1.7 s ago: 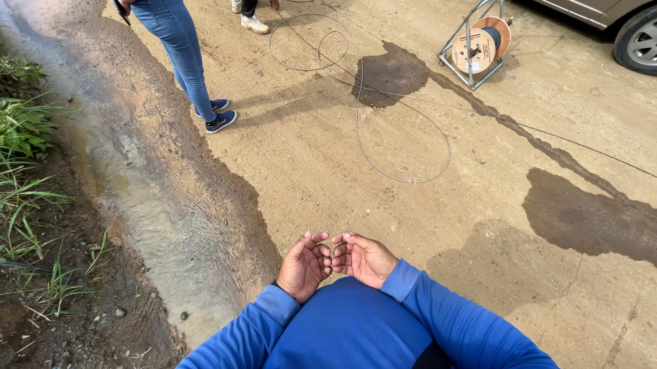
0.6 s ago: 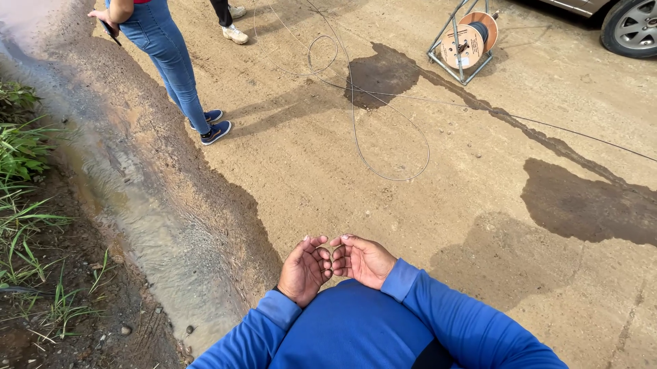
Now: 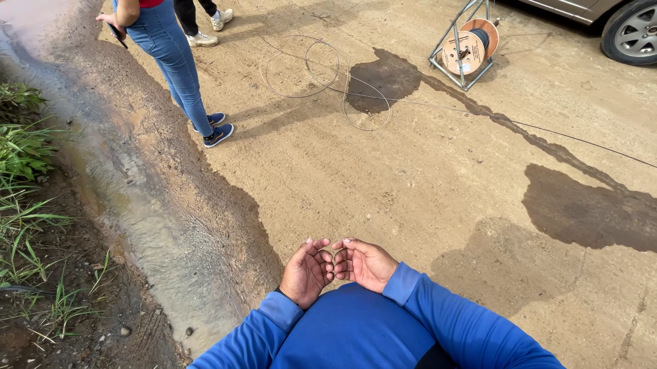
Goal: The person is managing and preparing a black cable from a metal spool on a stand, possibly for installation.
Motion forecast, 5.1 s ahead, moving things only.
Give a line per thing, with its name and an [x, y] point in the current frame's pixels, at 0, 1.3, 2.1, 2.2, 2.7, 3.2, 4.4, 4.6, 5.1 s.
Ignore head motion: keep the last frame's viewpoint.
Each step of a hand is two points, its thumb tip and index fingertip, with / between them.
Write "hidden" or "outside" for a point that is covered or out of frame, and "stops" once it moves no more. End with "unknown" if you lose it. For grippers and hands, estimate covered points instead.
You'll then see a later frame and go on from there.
left hand: [308, 240]/[327, 244] [316, 248]/[325, 239] [319, 247]/[330, 243] [322, 248]/[332, 243] [328, 248]/[338, 245] [340, 246]/[350, 244] [356, 247]/[365, 247] [359, 247]/[370, 249] [343, 250]/[355, 251]
right hand: [348, 239]/[335, 248] [347, 242]/[336, 240] [347, 244]/[337, 247] [349, 245]/[339, 248] [353, 247]/[344, 249] [363, 249]/[354, 252] [377, 252]/[368, 253] [380, 255]/[371, 255] [366, 255]/[357, 257]

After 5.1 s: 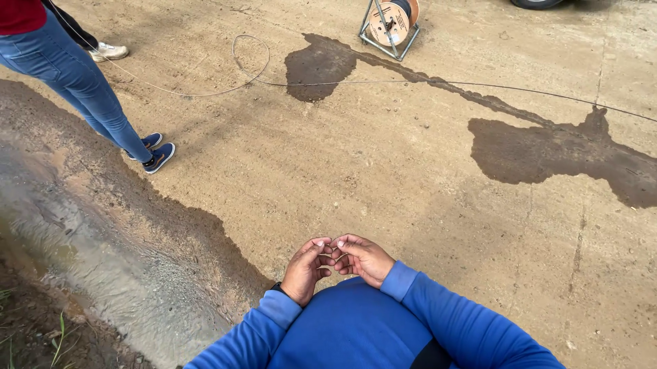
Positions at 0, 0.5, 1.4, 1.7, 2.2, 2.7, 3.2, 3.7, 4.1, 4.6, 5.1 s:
left hand: [318, 244]/[330, 242] [299, 252]/[309, 247] stops
right hand: [341, 243]/[334, 246] [322, 246]/[314, 251] [320, 244]/[312, 249] [321, 243]/[313, 249] stops

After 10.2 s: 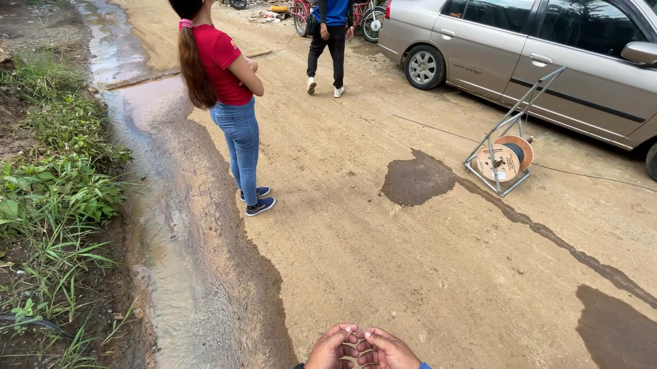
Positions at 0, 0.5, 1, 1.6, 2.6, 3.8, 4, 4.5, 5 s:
left hand: [346, 329]/[355, 329] [346, 328]/[355, 328] [345, 332]/[354, 330] [345, 332]/[353, 331] [357, 337]/[367, 336] [352, 329]/[360, 328] [351, 331]/[358, 328] [356, 329]/[363, 328] [356, 329]/[364, 329]
right hand: [369, 332]/[362, 335] [368, 330]/[359, 334] [368, 333]/[361, 337] [368, 334]/[359, 338] [380, 343]/[372, 344] [375, 331]/[366, 336] stops

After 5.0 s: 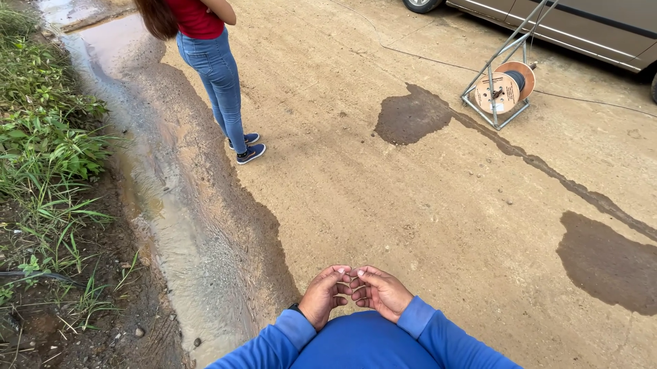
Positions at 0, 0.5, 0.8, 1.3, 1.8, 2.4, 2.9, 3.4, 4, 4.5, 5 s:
left hand: [341, 271]/[349, 271] [341, 272]/[349, 271] [340, 273]/[348, 271] [341, 273]/[350, 268] [350, 278]/[361, 290] [350, 278]/[355, 285] [352, 279]/[362, 283] [351, 280]/[357, 287] [351, 280]/[361, 285] [350, 280]/[354, 289] [356, 281]/[360, 290]
right hand: [362, 271]/[354, 276] [363, 272]/[355, 276] [363, 272]/[355, 276] [360, 278]/[359, 291] [355, 289]/[357, 300] [354, 290]/[357, 301] [356, 290]/[360, 301] [354, 292]/[359, 302] [357, 289]/[356, 304] [356, 290]/[352, 304] [361, 291]/[355, 303]

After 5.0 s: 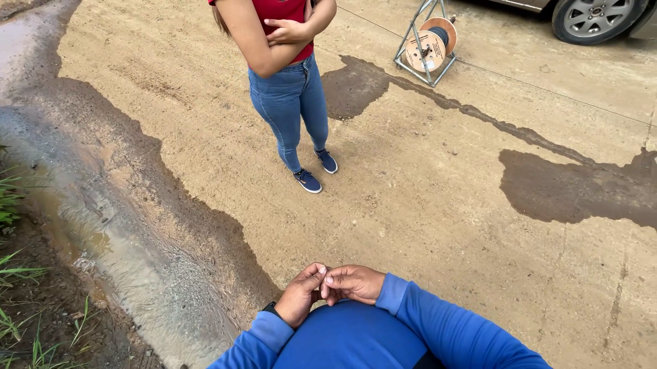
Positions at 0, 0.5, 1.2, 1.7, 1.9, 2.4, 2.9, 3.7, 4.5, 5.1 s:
metal stand with black cable spool: [429, 45] [429, 45] [429, 45] [429, 45] [429, 45] [429, 45] [429, 45] [429, 45] [423, 42] [406, 38]
left hand: [322, 269]/[327, 277] [320, 272]/[328, 281] [336, 259]/[343, 252] [417, 217]/[420, 213] [430, 194]/[433, 191] [444, 99]/[448, 103] [435, 47]/[438, 52] outside outside outside/[422, 1]
right hand: [329, 278]/[325, 291] [328, 282]/[323, 296] [386, 256]/[375, 250] [447, 221]/[434, 221] [462, 199]/[451, 201] [465, 110]/[456, 113] [462, 48]/[457, 53] outside outside outside

